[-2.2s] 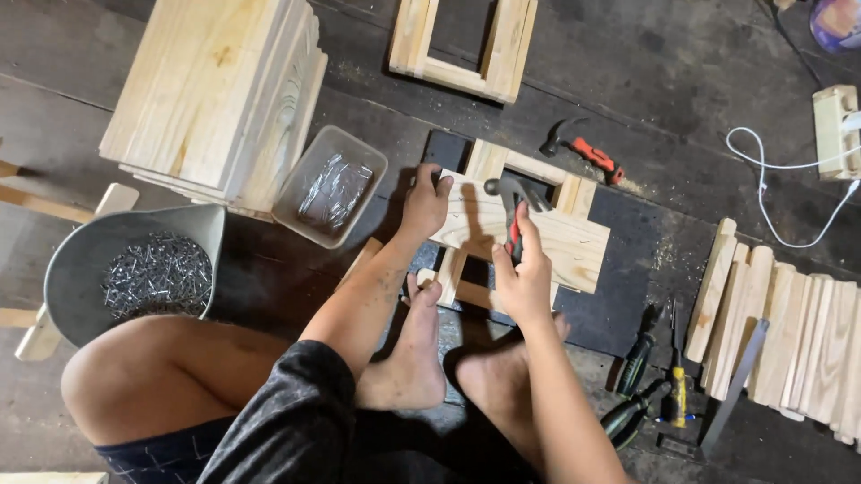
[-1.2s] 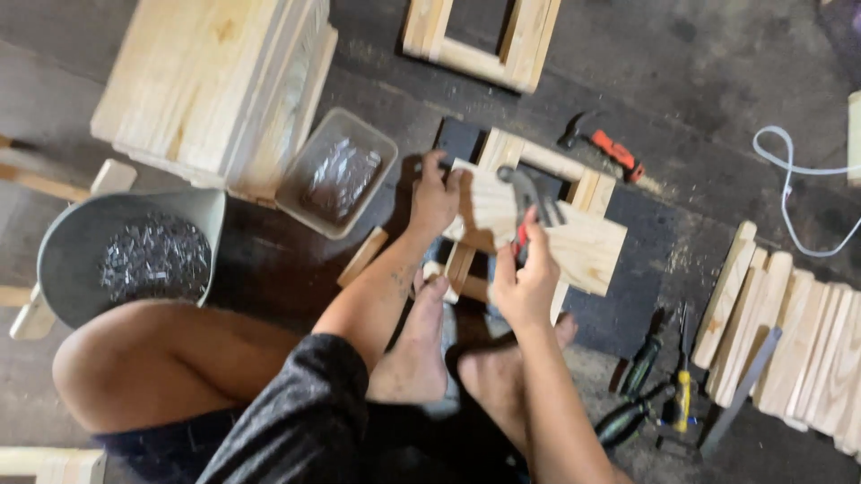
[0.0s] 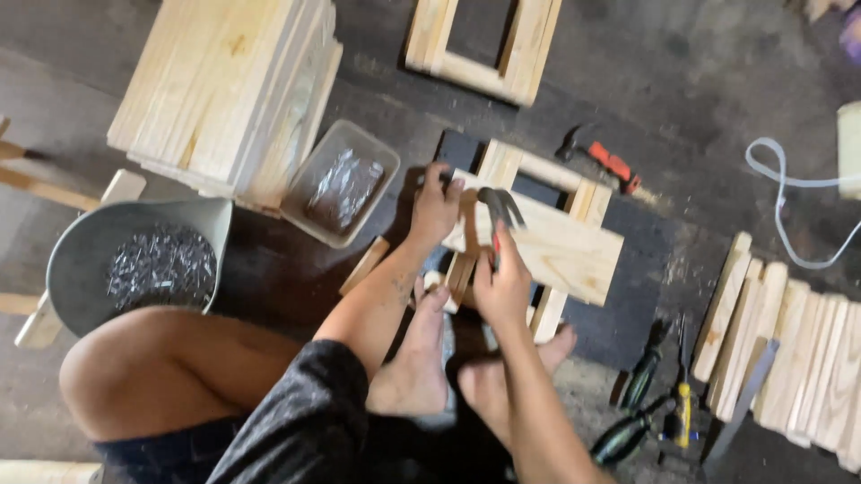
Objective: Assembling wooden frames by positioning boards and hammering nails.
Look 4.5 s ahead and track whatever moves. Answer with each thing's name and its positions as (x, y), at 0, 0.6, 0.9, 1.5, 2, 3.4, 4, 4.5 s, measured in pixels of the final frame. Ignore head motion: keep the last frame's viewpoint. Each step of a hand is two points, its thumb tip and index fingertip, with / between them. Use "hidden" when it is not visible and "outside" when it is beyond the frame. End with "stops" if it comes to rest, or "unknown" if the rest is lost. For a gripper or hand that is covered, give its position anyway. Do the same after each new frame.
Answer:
claw hammer with red and black handle: (498, 226) (485, 222) (498, 231) (514, 234) (493, 228) (522, 221) (484, 233) (480, 265)
left hand: (465, 176)/(454, 165) (460, 171)/(450, 160) (456, 180)/(447, 172) (455, 179)/(443, 172) (456, 176)/(451, 169) (457, 175)/(452, 169) (453, 184)/(449, 179) (449, 190)/(441, 183)
right hand: (489, 254)/(501, 227) (488, 251)/(499, 225) (490, 258)/(499, 226) (502, 266)/(513, 223) (493, 257)/(498, 215) (502, 255)/(504, 231) (489, 263)/(490, 240) (484, 290)/(485, 255)

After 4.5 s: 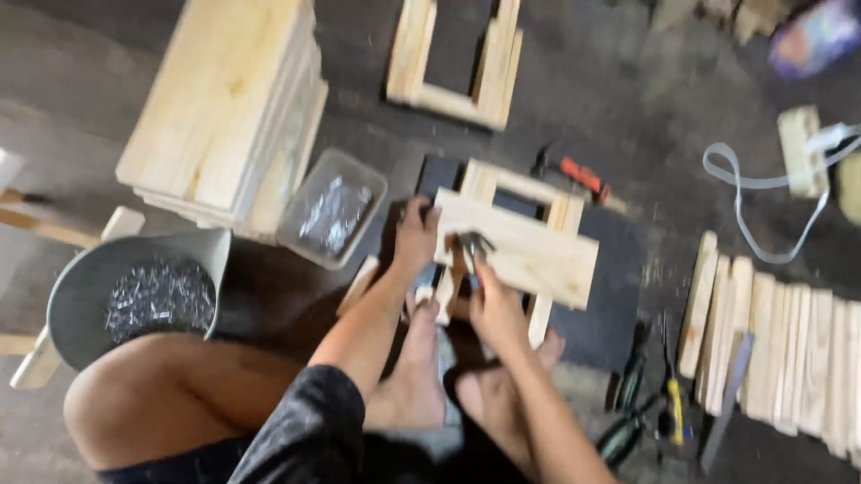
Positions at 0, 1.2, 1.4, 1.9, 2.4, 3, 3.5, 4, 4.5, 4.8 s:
claw hammer with red and black handle: (472, 259) (614, 250) (630, 262) (643, 270) (632, 275) (598, 274) (585, 281) (631, 276) (623, 278) (621, 285)
left hand: (436, 192)/(428, 187) (565, 192)/(551, 187) (564, 190)/(549, 186) (565, 192)/(550, 186) (564, 193)/(553, 187) (559, 202)/(548, 195) (554, 213)/(543, 205) (563, 200)/(547, 192) stops
right hand: (479, 282)/(476, 250) (599, 283)/(612, 256) (610, 283)/(625, 263) (610, 288)/(626, 274) (598, 291)/(612, 278) (584, 299)/(595, 281) (576, 307)/(582, 285) (611, 307)/(630, 279) (603, 316)/(621, 289) (599, 314)/(615, 290)

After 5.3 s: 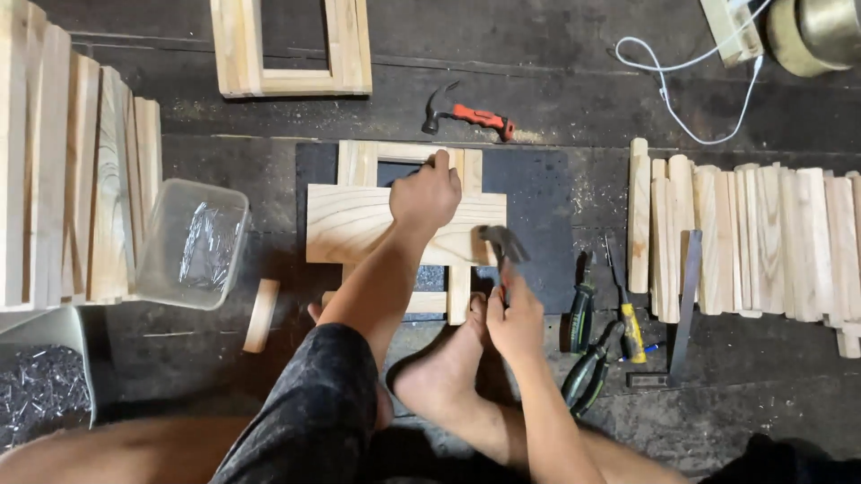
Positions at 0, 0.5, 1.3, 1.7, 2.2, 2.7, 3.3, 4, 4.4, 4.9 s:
claw hammer with red and black handle: (504, 262) (498, 275) (501, 266) (503, 259) (531, 310) (549, 289) (540, 298) (545, 303) (553, 309) (553, 309)
left hand: (451, 183)/(437, 174) (453, 182)/(438, 173) (448, 183)/(434, 172) (443, 181)/(432, 174) (459, 218)/(448, 179) (381, 285)/(377, 249) (270, 331)/(249, 300) (74, 316)/(32, 306) (285, 363)/(279, 338) (322, 373)/(321, 339)
right hand: (502, 302)/(504, 282) (503, 304)/(505, 293) (498, 305)/(506, 282) (499, 297)/(510, 269) (514, 323)/(532, 297) (542, 313)/(563, 297) (529, 324)/(547, 308) (519, 333)/(533, 316) (588, 297)/(599, 287) (674, 310)/(684, 281)

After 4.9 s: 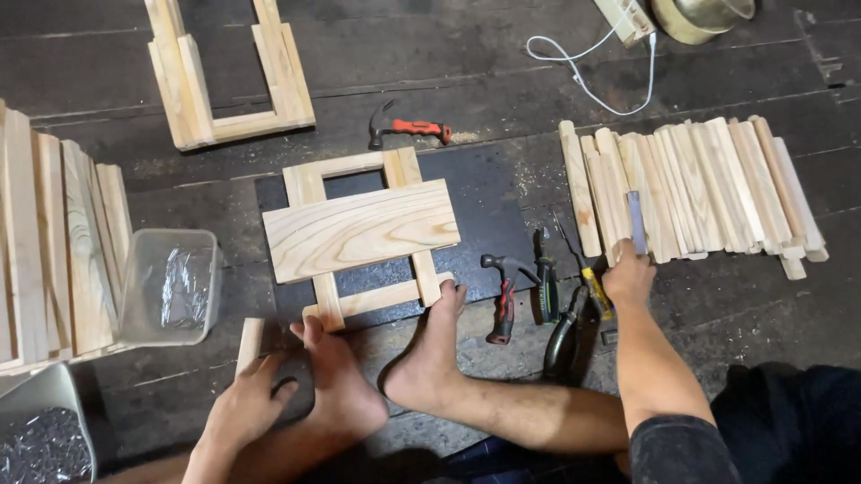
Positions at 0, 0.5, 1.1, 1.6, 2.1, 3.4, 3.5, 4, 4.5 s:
narrow wooden slat: hidden (390, 264) (368, 316) (371, 312) (369, 313) (374, 313) (375, 310) (379, 304) (366, 301)
left hand: (287, 390)/(283, 358) (301, 325)/(270, 288) (300, 335)/(294, 321) (301, 332)/(299, 323) (300, 334)/(295, 328) (309, 336)/(303, 329) (310, 335)/(303, 327) (299, 330)/(293, 314) (73, 377)/(91, 368)
right hand: (615, 272)/(618, 244) (462, 297)/(458, 264) (430, 307)/(435, 279) (430, 304)/(439, 274) (430, 303)/(439, 278) (432, 296)/(446, 280) (435, 296)/(449, 278) (442, 289)/(459, 268) (506, 315)/(520, 313)

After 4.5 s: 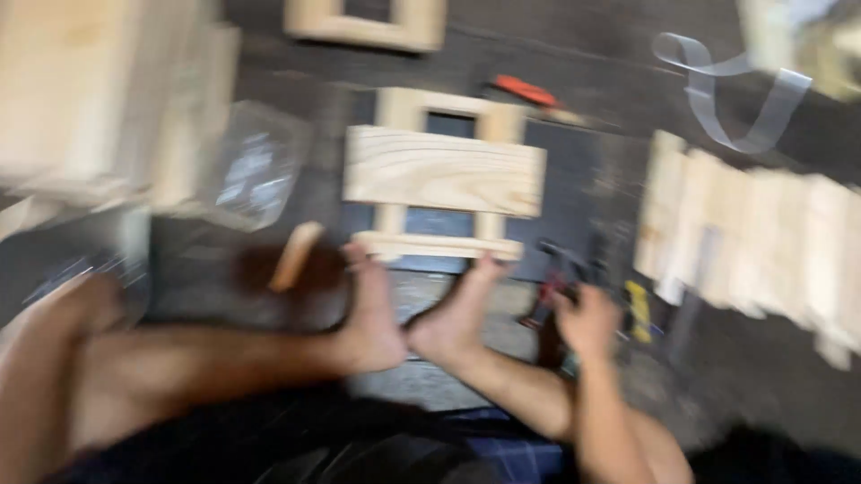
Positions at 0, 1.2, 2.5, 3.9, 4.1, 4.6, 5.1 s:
claw hammer with red and black handle: (549, 282) (566, 273) (568, 278) (554, 275) (533, 266) (537, 283) (544, 282)
left hand: (140, 255)/(157, 251) (388, 275)/(383, 261) (496, 252)/(494, 247) (472, 250)/(471, 246) (474, 252)/(472, 248) (473, 252)/(469, 247) (470, 249)/(470, 239)
right hand: (558, 302)/(571, 303) (554, 287)/(564, 288) (546, 299)/(569, 280) (533, 302)/(545, 277) (528, 298)/(530, 272) (535, 297)/(541, 288) (530, 299)/(538, 296)

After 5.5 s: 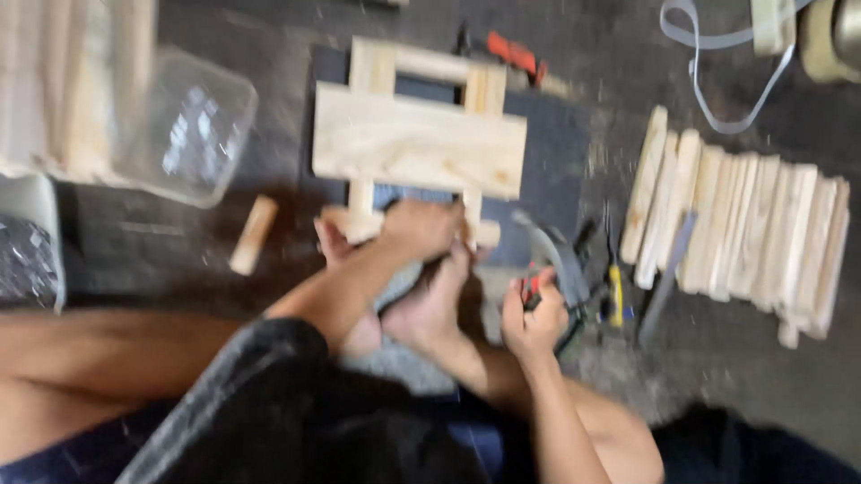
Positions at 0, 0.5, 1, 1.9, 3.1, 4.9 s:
claw hammer with red and black handle: (549, 269) (502, 243) (504, 244) (490, 246) (469, 260) (383, 207)
left hand: (458, 229)/(453, 223) (449, 222)/(449, 222) (267, 198)/(256, 186) outside (352, 199)/(371, 171) (104, 235)/(93, 225)
right hand: (509, 287)/(513, 282) (501, 292)/(510, 271) (495, 275)/(500, 241) (480, 278)/(489, 246) (456, 290)/(470, 260) (387, 231)/(384, 208)

